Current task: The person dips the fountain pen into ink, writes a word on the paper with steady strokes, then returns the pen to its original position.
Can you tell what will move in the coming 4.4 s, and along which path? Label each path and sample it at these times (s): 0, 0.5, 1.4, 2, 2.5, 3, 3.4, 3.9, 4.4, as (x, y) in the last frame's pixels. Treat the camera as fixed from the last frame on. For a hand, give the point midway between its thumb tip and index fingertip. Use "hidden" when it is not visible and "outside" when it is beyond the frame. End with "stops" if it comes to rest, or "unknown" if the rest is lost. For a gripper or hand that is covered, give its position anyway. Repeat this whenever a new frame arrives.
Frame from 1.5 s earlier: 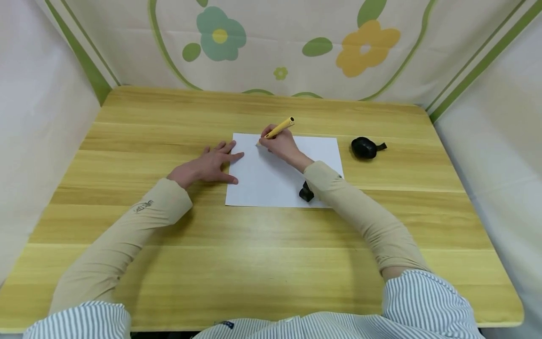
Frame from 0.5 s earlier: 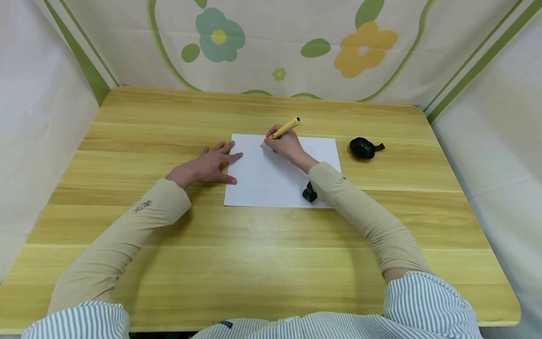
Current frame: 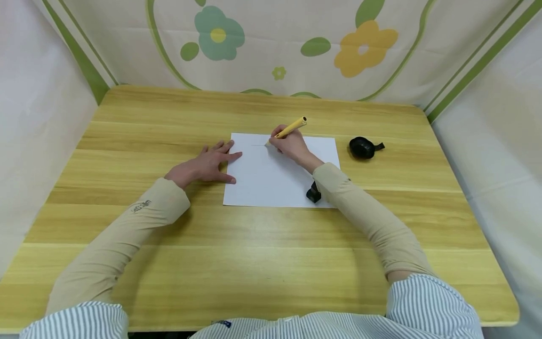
yellow fountain pen: (287, 131) (292, 131) (301, 132) (307, 133) (312, 133) (318, 134) (323, 134) (328, 135) hidden
right hand: (270, 138) (275, 138) (284, 138) (290, 139) (295, 139) (300, 140) (305, 140) (310, 141) unknown

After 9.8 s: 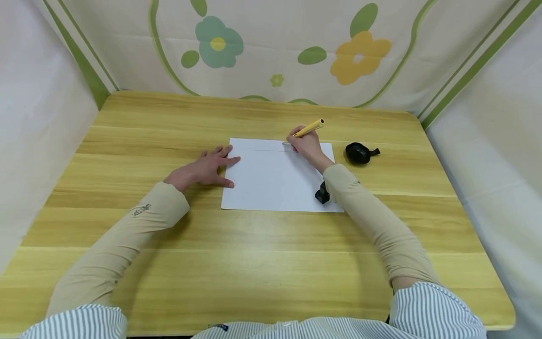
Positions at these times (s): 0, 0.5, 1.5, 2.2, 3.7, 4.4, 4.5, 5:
yellow fountain pen: (304, 131) (305, 133) (305, 136) (306, 139) (306, 144) (304, 147) stops
right hand: (289, 136) (289, 138) (290, 142) (290, 144) (288, 150) (286, 154) stops

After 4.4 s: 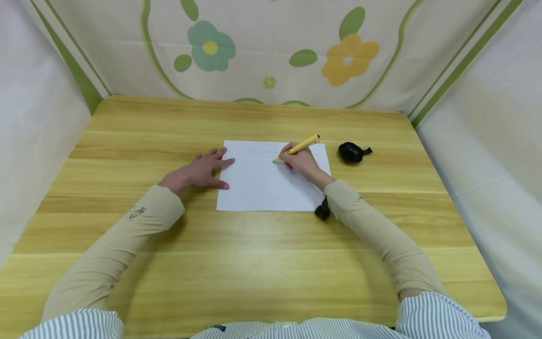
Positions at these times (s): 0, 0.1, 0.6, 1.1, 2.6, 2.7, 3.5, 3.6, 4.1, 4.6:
yellow fountain pen: (297, 148) (297, 148) (298, 150) (296, 153) (291, 162) (291, 163) (290, 165) (290, 165) (288, 167) (286, 169)
right hand: (280, 155) (280, 155) (279, 157) (278, 160) (273, 170) (272, 170) (271, 173) (271, 173) (269, 176) (267, 179)

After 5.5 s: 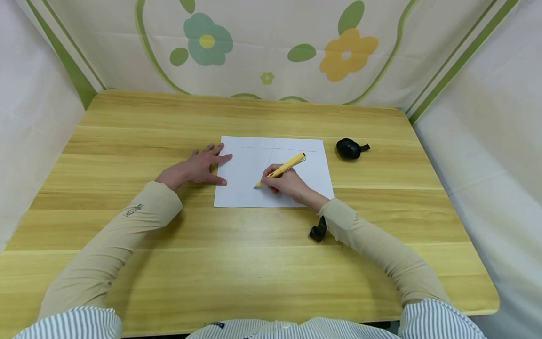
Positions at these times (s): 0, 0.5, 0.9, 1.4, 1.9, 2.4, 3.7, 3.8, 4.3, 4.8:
yellow fountain pen: (281, 169) (279, 172) (279, 171) (280, 172) (276, 174) (302, 140) stops
right hand: (261, 180) (260, 183) (260, 183) (260, 183) (258, 185) (282, 145) stops

